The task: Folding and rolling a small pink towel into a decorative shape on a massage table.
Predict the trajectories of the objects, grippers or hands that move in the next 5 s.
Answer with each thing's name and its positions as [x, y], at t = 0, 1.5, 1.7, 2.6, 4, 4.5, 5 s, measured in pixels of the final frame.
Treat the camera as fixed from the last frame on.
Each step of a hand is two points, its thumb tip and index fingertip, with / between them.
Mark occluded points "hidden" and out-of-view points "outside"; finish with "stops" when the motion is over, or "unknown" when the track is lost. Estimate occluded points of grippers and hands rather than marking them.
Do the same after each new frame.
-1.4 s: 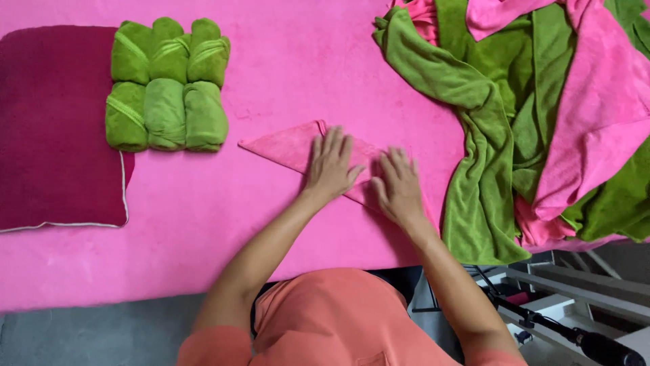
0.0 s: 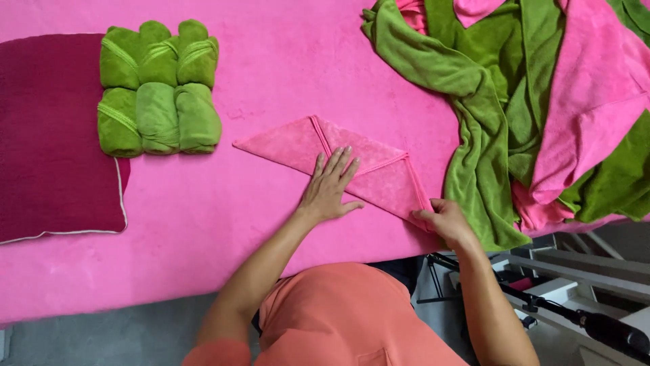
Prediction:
small pink towel: [345, 173] [316, 158] [317, 154] [321, 150] [320, 141] stops
left hand: [363, 209]/[359, 161] [311, 152]/[305, 148] [311, 150]/[306, 147] [336, 207]/[329, 203] [323, 250]/[323, 252] [298, 233]/[305, 229] [307, 225]/[317, 213]
right hand: [415, 213]/[420, 215] [261, 90]/[268, 61] [259, 82]/[267, 54] [280, 117]/[286, 83] [306, 220]/[297, 170] [322, 264]/[304, 238] [348, 214]/[337, 204]

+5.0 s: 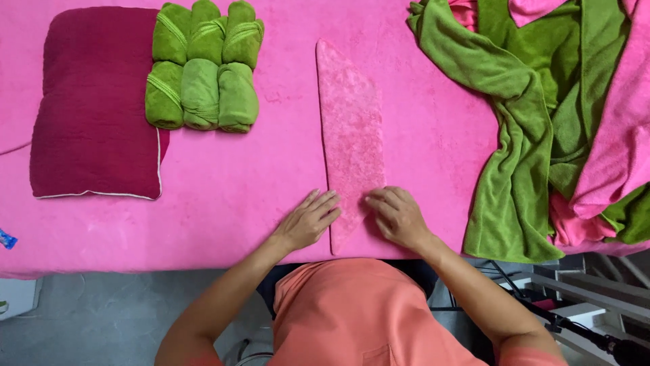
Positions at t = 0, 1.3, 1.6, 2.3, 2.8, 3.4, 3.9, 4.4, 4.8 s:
small pink towel: [352, 142] [351, 129] stops
left hand: [328, 221]/[340, 210] [339, 190]/[339, 169] [339, 189]/[341, 172] [340, 190]/[340, 171] [338, 189]/[340, 160] [341, 190]/[343, 155] [340, 182]/[337, 149] [346, 188]/[344, 153] [332, 164]/[325, 139]
right hand: [372, 215]/[362, 203] [367, 187]/[376, 193] [367, 189]/[375, 193] [368, 185]/[378, 197] [368, 184]/[379, 196] [332, 213]/[339, 176] [379, 213]/[391, 184] [343, 213]/[347, 178] [377, 208]/[384, 187]

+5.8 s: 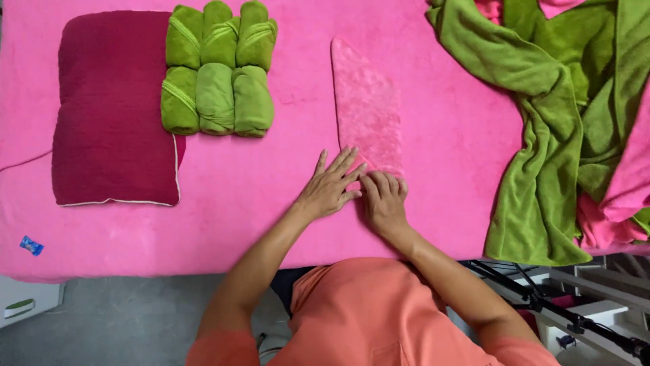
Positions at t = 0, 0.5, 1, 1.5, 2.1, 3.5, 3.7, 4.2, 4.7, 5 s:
small pink towel: [369, 124] [366, 119] [366, 116] [367, 111] [364, 107] [353, 83] [354, 80] [351, 70] [351, 66] [344, 129]
left hand: [362, 193]/[368, 163] [352, 173]/[352, 156] [351, 166]/[352, 153] [355, 164]/[353, 149] [349, 131]/[345, 131] [342, 92]/[337, 105] [338, 88]/[336, 102] [340, 85]/[335, 102] [342, 89]/[337, 103] [361, 122]/[351, 123]
right hand: [363, 192]/[360, 176] [357, 172]/[361, 168] [360, 174]/[356, 167] [355, 172]/[357, 155] [354, 144]/[360, 130] [351, 98]/[357, 88] [353, 118]/[358, 94] [352, 83]/[353, 63] [356, 92]/[355, 59] [348, 150]/[355, 122]

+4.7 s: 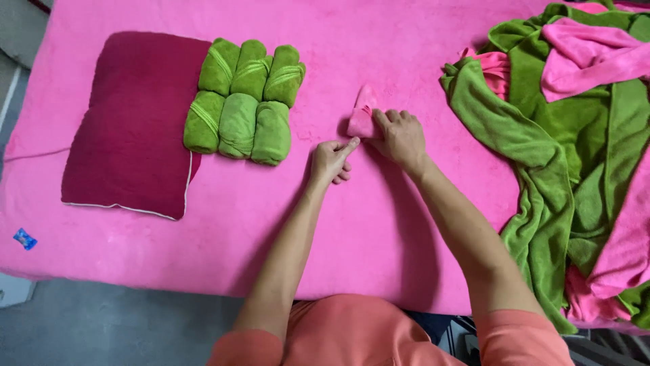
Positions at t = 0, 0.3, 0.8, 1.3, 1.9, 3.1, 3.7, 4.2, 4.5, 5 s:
small pink towel: [368, 120] [355, 177] [346, 238] [355, 225] [354, 230] [350, 229] [351, 226] [352, 227] [353, 230] [348, 224]
left hand: [358, 141]/[350, 151] [372, 174]/[361, 171] [354, 236]/[360, 207] [364, 228]/[356, 205] [347, 246]/[343, 235] [360, 240]/[348, 243] [354, 247]/[350, 229] [359, 250]/[347, 235] [360, 256]/[346, 242] [357, 238]/[337, 239]
right hand: [370, 144]/[373, 116] [356, 198]/[366, 172] [375, 232]/[383, 217] [371, 235]/[368, 225] [372, 242]/[365, 239] [353, 248]/[355, 235] [351, 247]/[358, 229] [354, 244]/[358, 233] [353, 247]/[357, 231] [349, 245]/[353, 232]

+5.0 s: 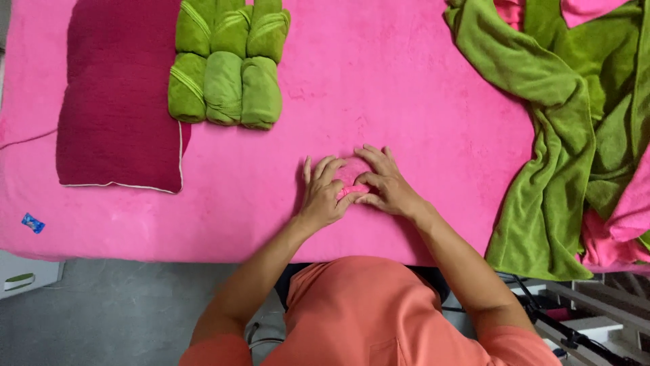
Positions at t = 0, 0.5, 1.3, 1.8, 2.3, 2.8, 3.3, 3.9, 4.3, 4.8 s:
small pink towel: [350, 179] [340, 173] [342, 171] [353, 177] [348, 184] [357, 161] [354, 169] [364, 154] [354, 164] [353, 163]
left hand: [360, 192]/[340, 195] [349, 172]/[330, 174] [353, 183]/[329, 152] [367, 203]/[350, 163] [359, 195]/[355, 172] [367, 200]/[352, 154] [355, 190]/[345, 143] [363, 180]/[352, 149] [364, 193]/[327, 144] [346, 182]/[347, 144]
right hand: [352, 200]/[356, 186] [337, 142]/[349, 159] [355, 186]/[348, 159] [355, 162]/[354, 156] [359, 163]/[348, 143] [362, 173]/[363, 132] [368, 180]/[361, 153] [377, 152]/[384, 123] [371, 185]/[369, 154] [357, 153]/[354, 142]

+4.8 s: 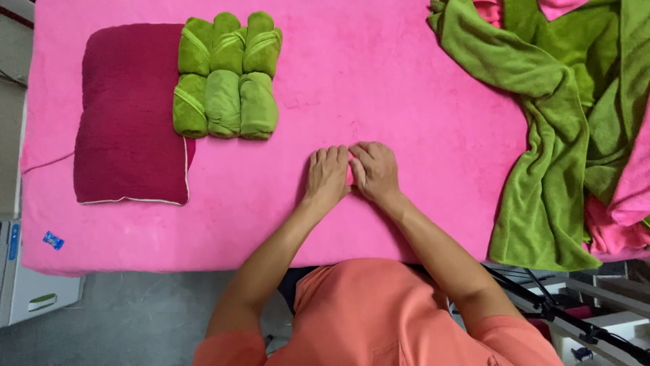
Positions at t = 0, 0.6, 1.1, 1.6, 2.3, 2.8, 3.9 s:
small pink towel: [350, 171] [356, 186] [350, 187] [340, 211] [198, 16] [200, 22] [207, 30]
left hand: [346, 190]/[343, 153] [364, 206]/[347, 171] [365, 219]/[350, 171] [331, 236]/[333, 191] [216, 34]/[181, 15] [223, 46]/[172, 18] outside
right hand: [352, 160]/[349, 150] [355, 160]/[354, 173] [358, 204]/[355, 158] [356, 223]/[336, 192] [349, 190]/[351, 178] stops

